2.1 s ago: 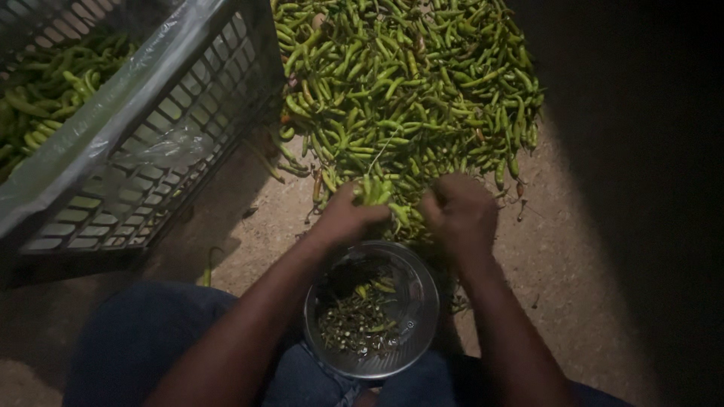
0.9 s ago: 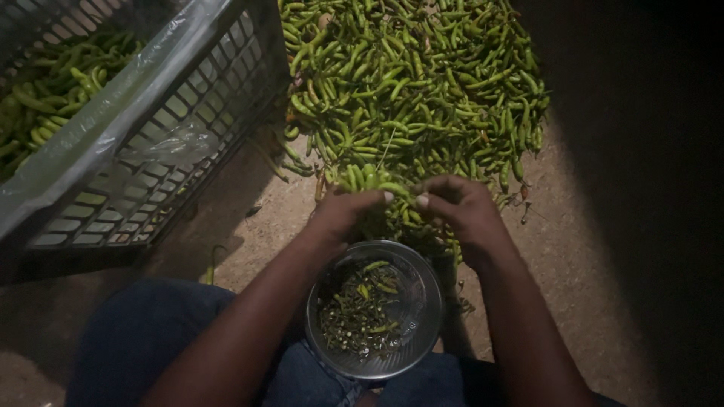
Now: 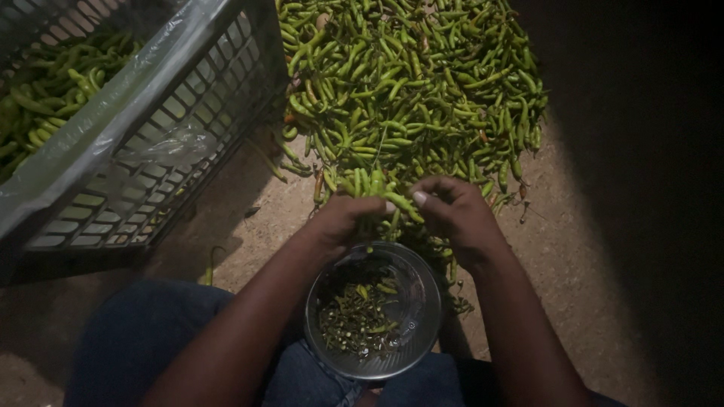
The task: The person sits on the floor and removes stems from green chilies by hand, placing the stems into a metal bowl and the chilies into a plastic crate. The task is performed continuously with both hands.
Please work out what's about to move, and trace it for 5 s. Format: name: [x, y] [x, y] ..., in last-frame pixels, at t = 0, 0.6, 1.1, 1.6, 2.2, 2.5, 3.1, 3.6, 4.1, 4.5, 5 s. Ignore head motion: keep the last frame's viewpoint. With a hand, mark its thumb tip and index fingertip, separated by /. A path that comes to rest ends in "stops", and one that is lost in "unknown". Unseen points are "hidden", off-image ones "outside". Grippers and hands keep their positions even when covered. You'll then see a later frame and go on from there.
bunch of green chilies: [371, 185] [381, 194] [377, 193] [372, 189] [334, 163] [332, 163] [333, 164] [337, 166] [346, 171] [349, 171] [378, 191]
single green chili: hidden hidden hidden [435, 179] [473, 194] hidden hidden hidden hidden hidden hidden
left hand: [387, 208]/[393, 199] [394, 220]/[393, 203] [395, 217]/[398, 203] [388, 207]/[376, 187] [351, 165]/[357, 165] [353, 171]/[361, 172] [354, 171]/[347, 168] [356, 173]/[353, 166] [365, 182]/[361, 174] [367, 183]/[365, 169] [395, 208]/[387, 195]
right hand: [417, 198]/[410, 194] [423, 196]/[424, 195] [451, 182]/[456, 183] [454, 169]/[451, 176] [488, 163]/[487, 171] [444, 180]/[445, 183] [425, 195]/[435, 182] [404, 221]/[384, 181] [415, 205]/[415, 199] [395, 227]/[399, 212] [418, 198]/[417, 193]

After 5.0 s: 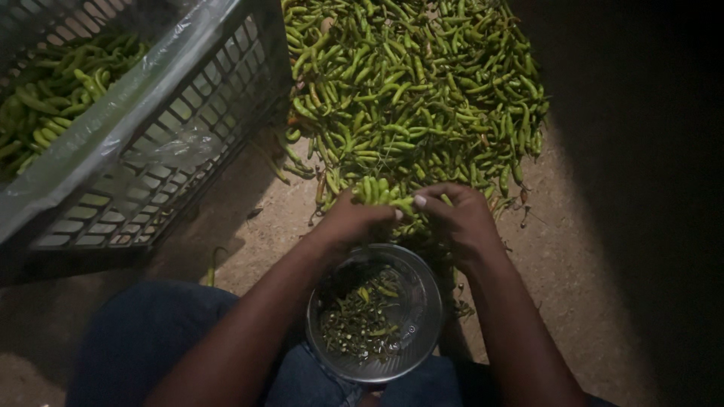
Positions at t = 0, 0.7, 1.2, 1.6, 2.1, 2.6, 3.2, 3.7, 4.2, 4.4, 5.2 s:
bunch of green chilies: [379, 193] [373, 188] [366, 184] [366, 184] [370, 185] [367, 182] [383, 199] [366, 186] [352, 173] [343, 169] [366, 181]
left hand: [395, 211]/[387, 197] [387, 204]/[372, 187] [384, 200]/[384, 185] [384, 199]/[385, 189] [389, 204]/[403, 189] [388, 200]/[396, 188] [401, 220]/[385, 196] [385, 201]/[373, 177] [371, 180]/[364, 170] [365, 174]/[362, 167] [386, 194]/[389, 189]
right hand: [418, 201]/[418, 197] [414, 199]/[418, 198] [439, 216]/[446, 210] [423, 221]/[424, 212] [415, 200]/[418, 200] [418, 198]/[419, 189] [418, 212]/[419, 210] [475, 179]/[479, 172] [399, 231]/[388, 221] [396, 229]/[384, 217] [401, 208]/[398, 199]

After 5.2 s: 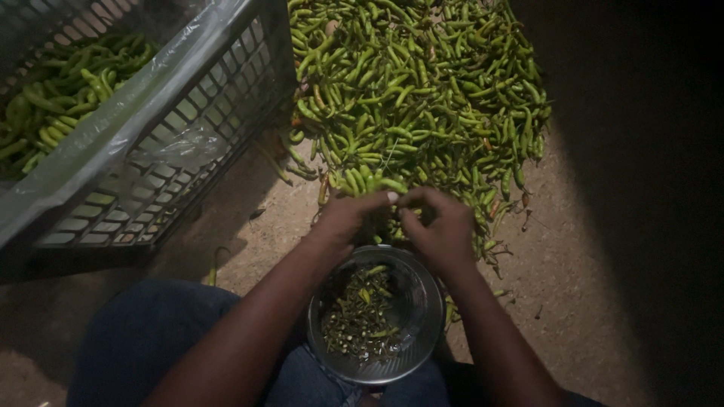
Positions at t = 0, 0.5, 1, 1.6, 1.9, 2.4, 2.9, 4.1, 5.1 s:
bunch of green chilies: [368, 183] [354, 175] [338, 168] [366, 182] [368, 183] [378, 198] [371, 190] [367, 183] [374, 189]
left hand: [388, 196]/[391, 191] [381, 185]/[382, 183] [363, 173]/[366, 172] [389, 197]/[398, 194] [392, 202]/[399, 195] [394, 223]/[398, 223] [390, 209]/[398, 207] [387, 198]/[402, 194] [396, 213]/[403, 206]
right hand: [402, 210]/[400, 201] [422, 195]/[422, 191] [393, 237]/[380, 229] [403, 204]/[406, 195] [412, 197]/[413, 198] [419, 207]/[417, 206] [504, 169]/[501, 170] [457, 197]/[462, 194] [432, 200]/[433, 207]

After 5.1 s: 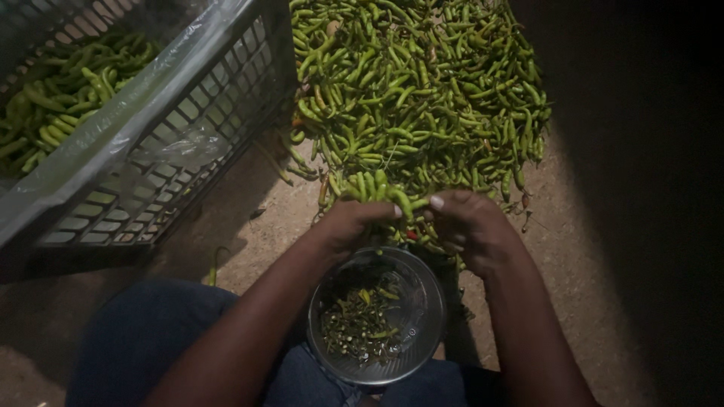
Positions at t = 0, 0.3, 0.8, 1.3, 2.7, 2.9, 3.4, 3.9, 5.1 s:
bunch of green chilies: [374, 190] [374, 191] [371, 188] [361, 183] [369, 195] [370, 195] [371, 194] [374, 190] [367, 185]
left hand: [396, 213]/[403, 207] [395, 214]/[397, 204] [391, 212]/[394, 206] [382, 196]/[391, 194] [384, 194]/[392, 195] [386, 194]/[396, 198] [390, 200]/[391, 200] [392, 198]/[390, 200] [381, 195]/[385, 194]
right hand: [432, 201]/[433, 208] [431, 202]/[431, 206] [427, 197]/[427, 200] [437, 194]/[437, 184] [409, 213]/[417, 208] [408, 214]/[416, 206] [417, 216]/[419, 214] [426, 208]/[422, 213] [440, 198]/[432, 199]

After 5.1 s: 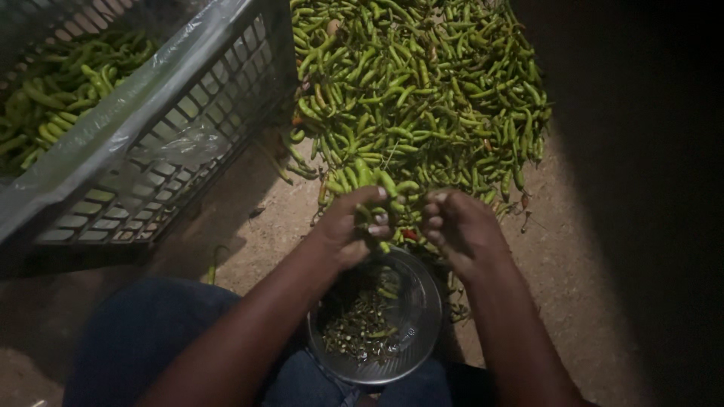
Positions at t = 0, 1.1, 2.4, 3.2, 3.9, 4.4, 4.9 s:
loose clump of green chilies: hidden hidden hidden hidden [404, 217] [403, 210] [420, 200]
small red chili: [409, 234] [409, 234] [409, 234] [409, 234] [409, 234] [404, 214] [428, 193]
left hand: [381, 195]/[385, 193] [384, 194]/[384, 191] [25, 98]/outside [368, 180]/[340, 125] [365, 236]/[322, 161] [373, 239]/[352, 182] [402, 242]/[394, 172]
right hand: [440, 198]/[431, 198] [384, 232]/[390, 228] [463, 185]/[465, 184] [447, 187]/[459, 177] [447, 254]/[475, 256] [418, 240]/[447, 211] [422, 235]/[423, 191]

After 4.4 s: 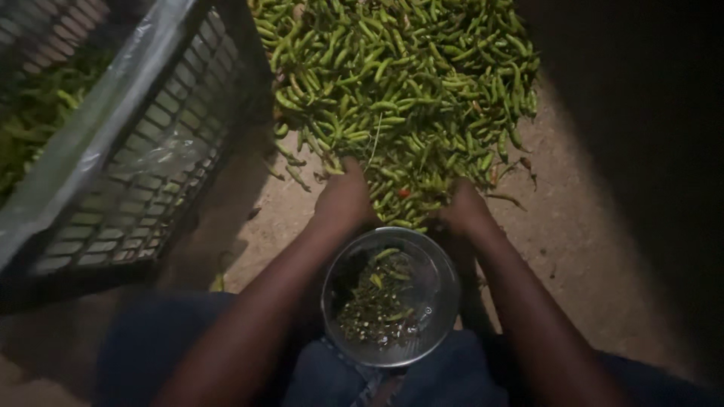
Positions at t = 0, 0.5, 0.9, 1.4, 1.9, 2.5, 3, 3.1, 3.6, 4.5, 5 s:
loose clump of green chilies: [405, 190] [419, 176] [436, 146] [427, 168] hidden hidden hidden hidden hidden hidden hidden
small red chili: [404, 192] [421, 168] [426, 163] [433, 154] [441, 144] [437, 152] [434, 151] [434, 156] [434, 166] hidden hidden
left hand: [379, 223]/[349, 170] [407, 221]/[389, 152] [399, 159]/[397, 108] [400, 159]/[397, 116] [427, 176]/[423, 137] [433, 181]/[430, 154] [423, 178]/[426, 140] [423, 176]/[423, 142] [423, 183]/[426, 168] [387, 159]/[385, 140] [383, 158]/[380, 139]
right hand: [426, 217]/[450, 184] [426, 211]/[421, 167] [481, 167]/[487, 125] [473, 163]/[479, 142] [465, 171]/[469, 133] [441, 183]/[443, 165] [438, 183]/[435, 169] [438, 184]/[435, 171] [441, 189]/[443, 189] [453, 210]/[446, 194] [432, 200]/[449, 178]

